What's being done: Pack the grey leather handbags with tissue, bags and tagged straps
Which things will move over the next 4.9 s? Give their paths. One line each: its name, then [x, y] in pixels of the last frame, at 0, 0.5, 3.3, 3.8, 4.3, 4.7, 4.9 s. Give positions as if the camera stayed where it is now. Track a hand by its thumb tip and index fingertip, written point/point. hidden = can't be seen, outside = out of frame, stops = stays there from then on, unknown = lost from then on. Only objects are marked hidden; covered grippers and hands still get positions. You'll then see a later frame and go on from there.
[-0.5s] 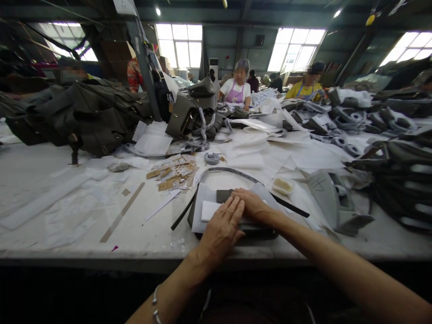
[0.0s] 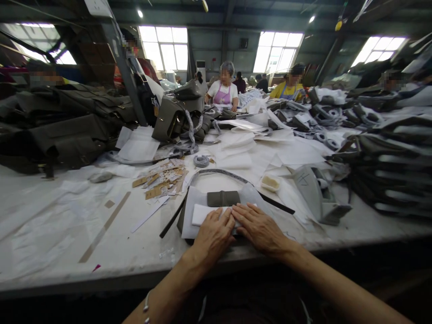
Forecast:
folded white foam pad: [216, 216] [215, 218] [230, 215] [225, 207] [223, 206] [222, 210] [223, 210]
long white foam roll: hidden hidden hidden [215, 249] [200, 237] [191, 236] [191, 236]
left hand: [233, 237]/[235, 217] [235, 230]/[234, 208] [242, 237]/[239, 213] [238, 224]/[244, 211] [236, 221]/[242, 209] [235, 224]/[243, 212] [235, 225]/[244, 213]
right hand: [241, 227]/[231, 213] [234, 234]/[231, 212] unknown

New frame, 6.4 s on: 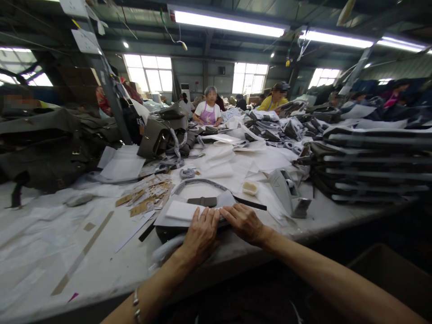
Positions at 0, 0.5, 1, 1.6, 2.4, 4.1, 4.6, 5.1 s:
folded white foam pad: [196, 213] [197, 218] [196, 217] [197, 218] [200, 219] [179, 210] [178, 209] [182, 210]
translucent tissue strip: hidden [264, 193] [266, 198] [274, 205] hidden hidden [214, 220] [220, 219]
left hand: [215, 231]/[219, 211] [211, 232]/[219, 221] [210, 232]/[220, 220] [209, 232]/[219, 220] [216, 236]/[223, 223] [195, 227]/[202, 211] [190, 228]/[199, 211] [198, 227]/[205, 209]
right hand: [228, 217]/[219, 212] [248, 190]/[245, 183] [260, 185]/[259, 184] [280, 205]/[281, 208] unknown

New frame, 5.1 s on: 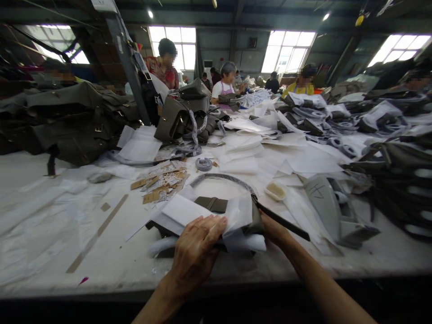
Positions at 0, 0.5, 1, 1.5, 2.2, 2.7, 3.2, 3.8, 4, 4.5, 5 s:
grey leather handbag with tissue-covered flap: [208, 218] [213, 221] [216, 224] [213, 224] [205, 216] [210, 217] [213, 222] [215, 222] [216, 221] stops
folded white foam pad: [196, 215] [207, 222] [212, 226] [211, 226] [205, 226] [204, 224] [211, 227] stops
translucent tissue strip: [239, 228] [247, 228] [247, 250] [244, 242] [244, 249] [247, 254] [250, 241] [247, 253] [247, 245] [251, 261] [247, 239]
left hand: [213, 240]/[225, 222] [227, 242]/[241, 229] [233, 254]/[242, 242] [233, 256]/[243, 240] [233, 258]/[246, 242] [231, 258]/[250, 245] [237, 260]/[248, 247] [236, 259]/[251, 248] [237, 260]/[251, 249] [239, 262]/[251, 252] [233, 272]/[246, 251]

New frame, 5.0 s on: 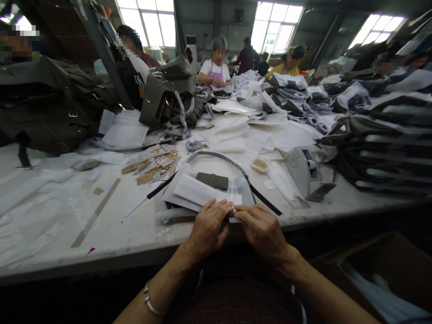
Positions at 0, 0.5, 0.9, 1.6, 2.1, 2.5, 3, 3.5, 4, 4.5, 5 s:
left hand: [224, 226]/[235, 209] [225, 215]/[234, 210] [225, 215]/[230, 202] [228, 216]/[237, 210] [230, 217]/[237, 213] [232, 221]/[236, 207] [235, 220]/[240, 209] [232, 216]/[241, 208] [230, 215]/[240, 207] [229, 217]/[240, 208] [231, 219]/[240, 208]
right hand: [243, 216]/[234, 217] [242, 211]/[234, 213] [242, 212]/[232, 215] [241, 211]/[241, 216] [244, 211]/[238, 217] [234, 202]/[236, 206] [235, 191]/[236, 188] unknown

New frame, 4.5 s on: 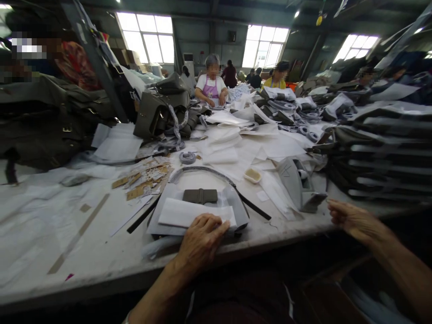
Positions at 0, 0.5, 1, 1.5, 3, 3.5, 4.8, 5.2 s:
translucent tissue strip: [227, 211] [222, 211] [218, 221] [217, 215] [226, 210] [225, 212] [220, 216] [221, 216]

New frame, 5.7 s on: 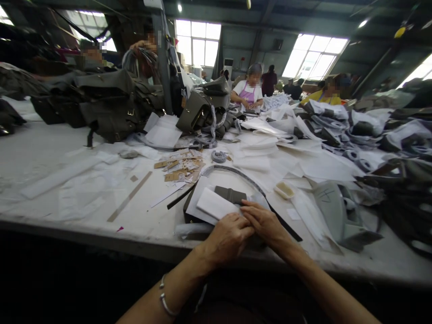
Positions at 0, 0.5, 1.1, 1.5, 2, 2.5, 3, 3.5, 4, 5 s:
grey leather handbag with tissue-covered flap: [227, 207] [229, 207] [231, 207] [230, 208] [233, 209] [234, 209] [234, 209] [238, 207] [236, 202] [231, 206]
folded white foam pad: [223, 208] [226, 208] [228, 211] [228, 212] [233, 215] [234, 215] [233, 215] [238, 213] [234, 205] [230, 215]
left hand: [247, 238]/[254, 233] [216, 214]/[213, 194] [203, 210]/[212, 205] [202, 217]/[209, 210] [205, 235]/[214, 218] [204, 224]/[213, 213] [205, 226]/[214, 217] [204, 219]/[216, 212] [205, 218]/[217, 208] [198, 223]/[210, 215]
right hand: [246, 213]/[238, 211] [228, 229]/[228, 202] [225, 224]/[218, 207] [227, 223]/[215, 211] [222, 226]/[214, 214] [223, 225]/[215, 212] [224, 225]/[214, 213] [214, 231]/[215, 207] [218, 215]/[216, 210] [298, 192]/[296, 187]

